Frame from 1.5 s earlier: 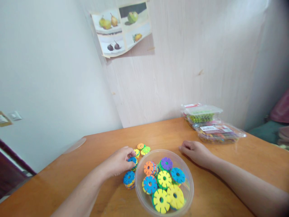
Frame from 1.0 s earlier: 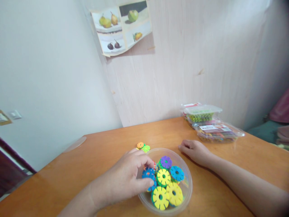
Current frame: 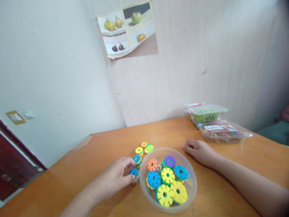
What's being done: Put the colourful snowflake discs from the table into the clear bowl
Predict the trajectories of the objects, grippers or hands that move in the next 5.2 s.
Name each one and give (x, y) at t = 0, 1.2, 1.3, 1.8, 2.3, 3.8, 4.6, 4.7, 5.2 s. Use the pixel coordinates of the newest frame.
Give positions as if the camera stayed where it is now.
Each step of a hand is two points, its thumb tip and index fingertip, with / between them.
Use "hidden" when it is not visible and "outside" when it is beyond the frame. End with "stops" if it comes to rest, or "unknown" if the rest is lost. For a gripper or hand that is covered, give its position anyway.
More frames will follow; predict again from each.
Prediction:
blue snowflake disc: (134, 174) (152, 165) stops
blue snowflake disc: (137, 159) (137, 159) (137, 159) (137, 158) (145, 153) (179, 172) stops
blue snowflake disc: hidden (134, 174) (134, 174) (134, 174) (134, 174) (138, 156) (168, 161) stops
left hand: (135, 178)/(137, 172) (142, 156)/(144, 151) (138, 152)/(139, 149) (141, 162)/(141, 156) (146, 158)/(148, 150) (142, 161)/(144, 154) (139, 151)/(139, 150) (140, 156)/(139, 154) (140, 159)/(140, 153)

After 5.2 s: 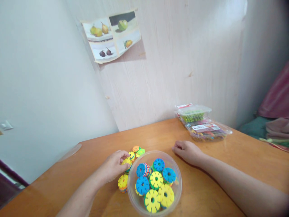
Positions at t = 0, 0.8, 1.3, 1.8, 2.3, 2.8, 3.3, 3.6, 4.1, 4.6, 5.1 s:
yellow snowflake disc: (127, 162) (167, 173) stops
yellow snowflake disc: (123, 181) (123, 181) (123, 181) (123, 181) (123, 181) (123, 181) (123, 181) (124, 183) (123, 183) (146, 181) (157, 192)
left hand: (131, 165)/(131, 159) (147, 164)/(149, 161) (157, 195)/(160, 175) (155, 186)/(159, 172) (131, 186)/(131, 176) (127, 183)/(128, 175) (127, 188)/(128, 178) (125, 185)/(127, 178) (128, 189)/(128, 180) (147, 191)/(151, 172) (155, 192)/(163, 194)

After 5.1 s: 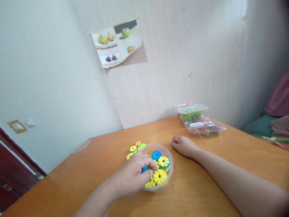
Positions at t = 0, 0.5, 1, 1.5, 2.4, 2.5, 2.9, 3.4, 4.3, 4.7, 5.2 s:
yellow snowflake disc: (152, 173) (153, 178) (150, 180) (149, 180) (149, 180) (149, 180) (149, 180) (149, 180) (149, 180) hidden hidden
yellow snowflake disc: hidden hidden hidden hidden (127, 168) (127, 168) (127, 169) (127, 169) (141, 165) (157, 173) (157, 173)
clear plastic bowl: (152, 167) (152, 167) (152, 167) (152, 167) (152, 167) (152, 167) (152, 167) (152, 167) (152, 167) (158, 168) (158, 167)
left hand: (150, 173)/(157, 175) (145, 176)/(154, 181) (141, 179)/(150, 187) (140, 175)/(147, 181) (132, 170)/(131, 168) (131, 170)/(131, 168) (133, 173)/(133, 170) (132, 173)/(132, 167) (142, 172)/(146, 162) (142, 169)/(144, 163) (137, 169)/(135, 162)
right hand: (172, 143)/(175, 146) (172, 143)/(175, 147) (172, 143)/(175, 147) (172, 143)/(175, 147) (172, 143)/(175, 147) (172, 143)/(175, 147) (172, 143)/(175, 147) (172, 144)/(175, 147) (172, 143)/(175, 147) (171, 142)/(174, 146) (166, 139)/(163, 140)

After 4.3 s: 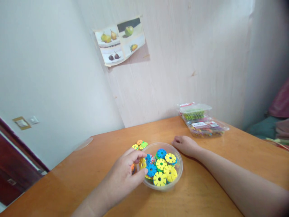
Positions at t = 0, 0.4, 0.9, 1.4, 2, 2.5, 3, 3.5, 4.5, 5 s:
yellow snowflake disc: (143, 163) (158, 171) stops
yellow snowflake disc: (132, 155) (132, 155) (132, 155) (132, 155) (132, 155) (132, 155) (132, 156) (132, 150) (154, 160) (155, 159)
clear plastic bowl: (161, 166) (160, 167) (159, 166) (155, 161) (150, 161) (155, 161) stops
left hand: (144, 170)/(148, 160) (145, 167)/(147, 162) (139, 167)/(137, 160) (137, 145)/(138, 142) (124, 143)/(126, 145) (125, 146)/(128, 148) stops
right hand: (174, 143)/(176, 146) (173, 141)/(176, 146) (168, 138)/(165, 139) (162, 151)/(156, 149) (145, 159)/(141, 159) (136, 150)/(135, 148) (133, 162)/(131, 155) (133, 156)/(132, 149) (145, 150)/(146, 146) (155, 160)/(161, 152)

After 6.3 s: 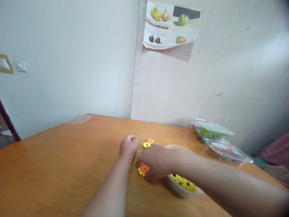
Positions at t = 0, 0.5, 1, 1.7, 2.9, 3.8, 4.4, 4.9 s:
orange snowflake disc: (144, 168) (166, 161) (189, 184) stops
yellow snowflake disc: hidden (144, 169) (144, 169) (144, 169) (150, 162) hidden hidden hidden
blue snowflake disc: hidden hidden hidden hidden (144, 170) (144, 170) (144, 173) (151, 186)
right hand: (150, 176)/(147, 170) (168, 170)/(164, 160) (191, 176)/(188, 170) (192, 176)/(189, 183) (154, 173)/(149, 160) (153, 174)/(147, 164) (149, 173)/(147, 169) (151, 185)/(149, 172)

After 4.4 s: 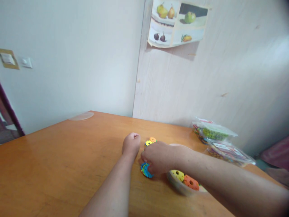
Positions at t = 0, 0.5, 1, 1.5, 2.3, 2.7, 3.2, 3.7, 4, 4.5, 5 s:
blue snowflake disc: (147, 170) (153, 183) (155, 185) (157, 188) (168, 211) (168, 213) (166, 213) (198, 152) (194, 160) (194, 161) (193, 162)
right hand: (152, 170)/(150, 166) (154, 182)/(152, 170) unknown

